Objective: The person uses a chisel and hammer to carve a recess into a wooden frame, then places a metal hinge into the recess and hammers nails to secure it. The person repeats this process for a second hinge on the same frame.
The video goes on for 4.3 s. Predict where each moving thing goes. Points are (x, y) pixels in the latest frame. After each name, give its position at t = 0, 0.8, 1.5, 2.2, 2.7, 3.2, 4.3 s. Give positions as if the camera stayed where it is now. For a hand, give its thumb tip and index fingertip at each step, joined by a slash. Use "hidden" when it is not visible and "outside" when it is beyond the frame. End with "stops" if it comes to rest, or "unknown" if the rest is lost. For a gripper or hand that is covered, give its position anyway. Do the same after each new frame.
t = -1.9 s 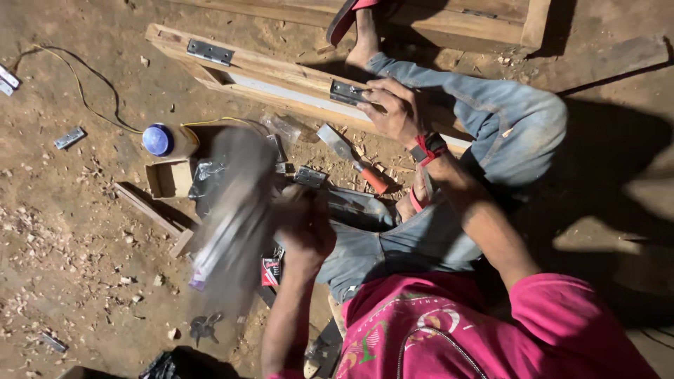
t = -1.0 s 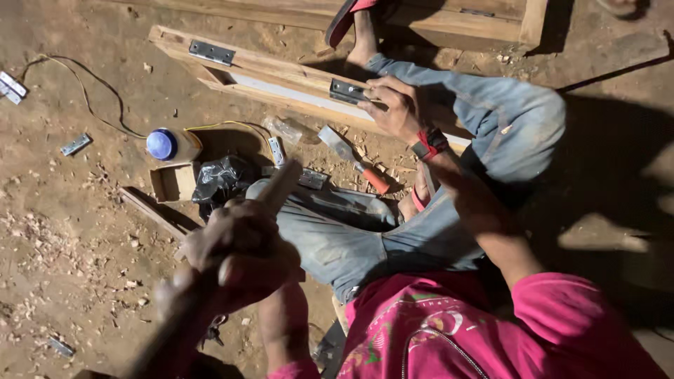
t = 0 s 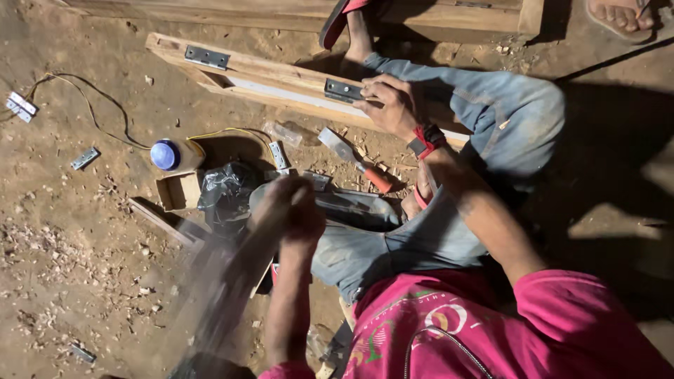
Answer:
wooden-handled hammer: (234, 279) (319, 152) (352, 226) (358, 232) stops
hinged wooden frame with white panel: (303, 91) (302, 86) (320, 91) (324, 97) (303, 99) (310, 99) (306, 108)
left hand: (311, 181)/(299, 175) (322, 177)/(310, 176) (365, 213)/(361, 213) (236, 212)/(228, 208) (284, 246)/(281, 244) (291, 247)/(288, 245) (289, 252)/(282, 246)
right hand: (359, 104)/(368, 94) (357, 109)/(366, 71) (348, 97)/(350, 69) (357, 75)/(358, 71) (348, 108)/(350, 75) (355, 105)/(352, 74) (351, 80)/(348, 72)

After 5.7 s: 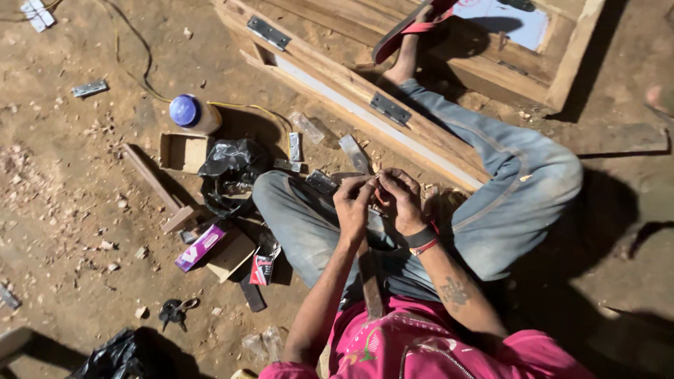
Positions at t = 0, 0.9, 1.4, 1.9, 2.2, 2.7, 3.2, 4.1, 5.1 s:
wooden-handled hammer: (364, 258) (364, 258) (359, 240) (349, 241) (341, 246) (335, 236) (363, 186) (374, 174) (371, 169)
small metal nails: (376, 179) hidden hidden (433, 104) (406, 122) (400, 120) hidden hidden hidden
left hand: (374, 182)/(374, 177) (386, 110)/(402, 93) (362, 178)/(357, 161) (357, 217)/(341, 196) (349, 220)/(343, 201) (345, 235)/(327, 195) (358, 214)/(359, 178) (364, 198)/(359, 167) (367, 194)/(355, 169)
right hand: (385, 178)/(384, 174) (422, 163)/(424, 150) (417, 110)/(422, 102) (411, 99)/(412, 91) (408, 119)/(408, 111) (404, 122)/(405, 115) (434, 106)/(438, 97) (434, 106)/(438, 99) (430, 107)/(434, 101)

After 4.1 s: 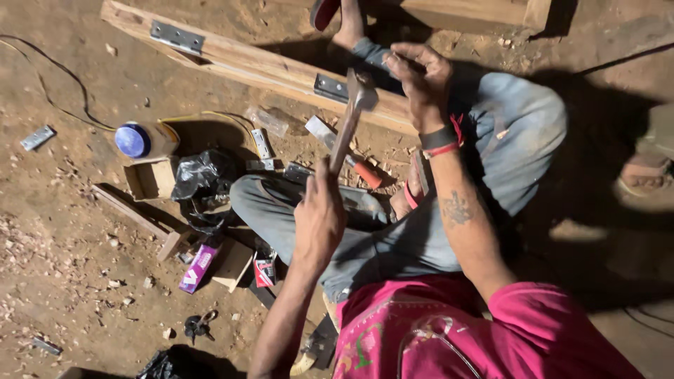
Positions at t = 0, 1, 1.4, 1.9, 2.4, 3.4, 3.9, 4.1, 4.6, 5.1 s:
wooden-handled hammer: (337, 163) (332, 158) (318, 169) (306, 198) (323, 190) (314, 171) (332, 169) (266, 160) (155, 342) (226, 327)
left hand: (336, 188)/(321, 157) (337, 183)/(318, 160) (326, 187)/(308, 167) (323, 210)/(300, 188) (337, 210)/(321, 180) (332, 197)/(305, 167) (332, 189)/(322, 177) (317, 222)/(311, 211) (307, 215)/(305, 202) (309, 211)/(294, 199)
right hand: (391, 63)/(395, 52) (386, 66)/(390, 57) (370, 82)/(371, 71) (360, 89)/(358, 81) (363, 90)/(357, 84) (378, 75)/(385, 37) (402, 50)/(409, 21) (398, 53)/(403, 27) (397, 62)/(399, 36) (393, 65)/(397, 37)

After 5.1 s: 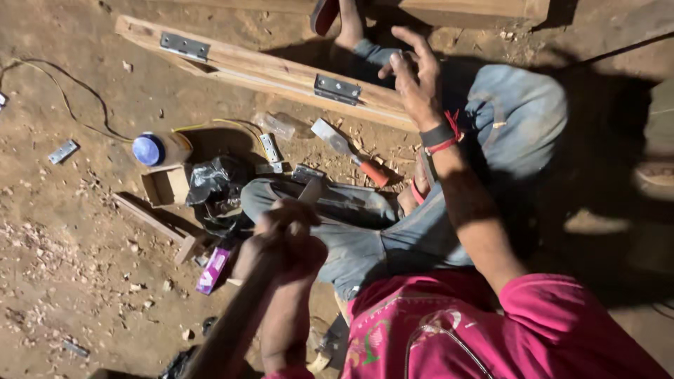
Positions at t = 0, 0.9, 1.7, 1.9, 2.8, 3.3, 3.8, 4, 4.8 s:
wooden-handled hammer: (237, 316) (312, 170) (323, 159) (332, 170) (326, 166) (322, 180) (332, 231) stops
left hand: (315, 204)/(301, 194) (335, 207)/(318, 190) (330, 194)/(317, 175) (336, 186)/(325, 178) (331, 182)/(318, 176) (333, 190)/(319, 181) (338, 219)/(334, 218) (347, 219)/(340, 220) (348, 220)/(339, 218)
right hand: (394, 59)/(397, 32) (394, 54)/(395, 29) (397, 60)/(398, 37) (398, 62)/(399, 40) (400, 52)/(400, 34) (420, 54)/(419, 37) (377, 50)/(381, 45) (356, 50)/(365, 54) (332, 62)/(333, 55)

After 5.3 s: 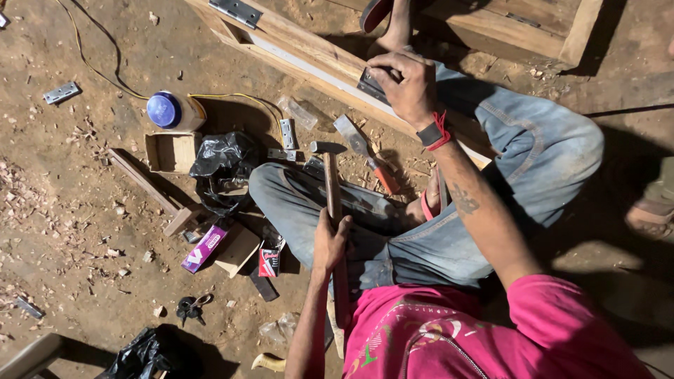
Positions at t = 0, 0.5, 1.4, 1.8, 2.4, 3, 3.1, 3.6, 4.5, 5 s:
wooden-handled hammer: (336, 230) (319, 179) (326, 152) (338, 143) (315, 151) (155, 181) (210, 252) (325, 158) (338, 161) (325, 169)
left hand: (349, 217)/(341, 216) (340, 214)/(319, 183) (336, 176)/(320, 152) (335, 172)/(327, 157) (325, 169)/(313, 159) (316, 179)/(312, 172) (324, 174)/(321, 169) (331, 172)/(320, 163) (344, 181)/(334, 172) (345, 184)/(340, 183)
right hand: (371, 70)/(372, 62) (371, 73)/(374, 65) (376, 78)/(378, 44) (416, 54)/(436, 14) (405, 49)/(425, 15) (421, 55)/(438, 17) (421, 52)/(439, 14) (417, 55)/(434, 14) (421, 54)/(436, 12) (429, 42)/(440, 15)

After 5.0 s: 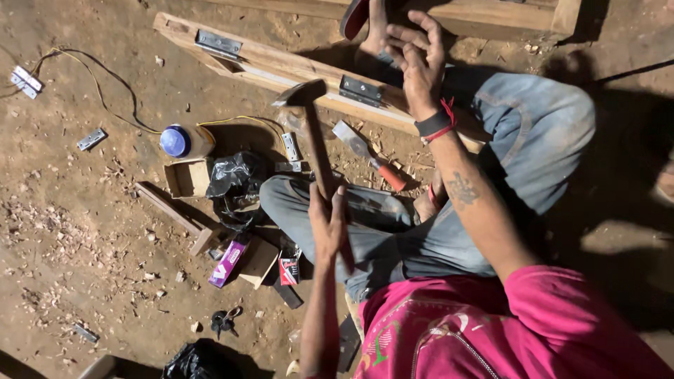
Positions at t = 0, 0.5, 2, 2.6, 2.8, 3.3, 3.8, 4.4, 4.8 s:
wooden-handled hammer: (323, 174) (380, 214) (380, 199) (390, 223) stops
hinged wooden frame with white panel: (321, 80) (321, 80) (321, 80) (321, 80) (335, 94) (309, 99) (297, 82) (292, 85) (297, 80)
left hand: (344, 185)/(340, 185) (373, 195)/(379, 197) (389, 192)/(397, 194) (397, 200)/(400, 206) (402, 193)/(405, 197) (401, 196)/(406, 198) (400, 199)/(404, 202) (393, 200)/(395, 199) (394, 197)/(396, 195)
right hand: (405, 37)/(411, 9) (457, 78)/(443, 56) (471, 77)/(454, 53) (464, 58)/(457, 58) (417, 117)/(442, 87) (361, 112)/(390, 84) (327, 97)/(337, 67) (456, 133)/(466, 95) (459, 125)/(470, 90)

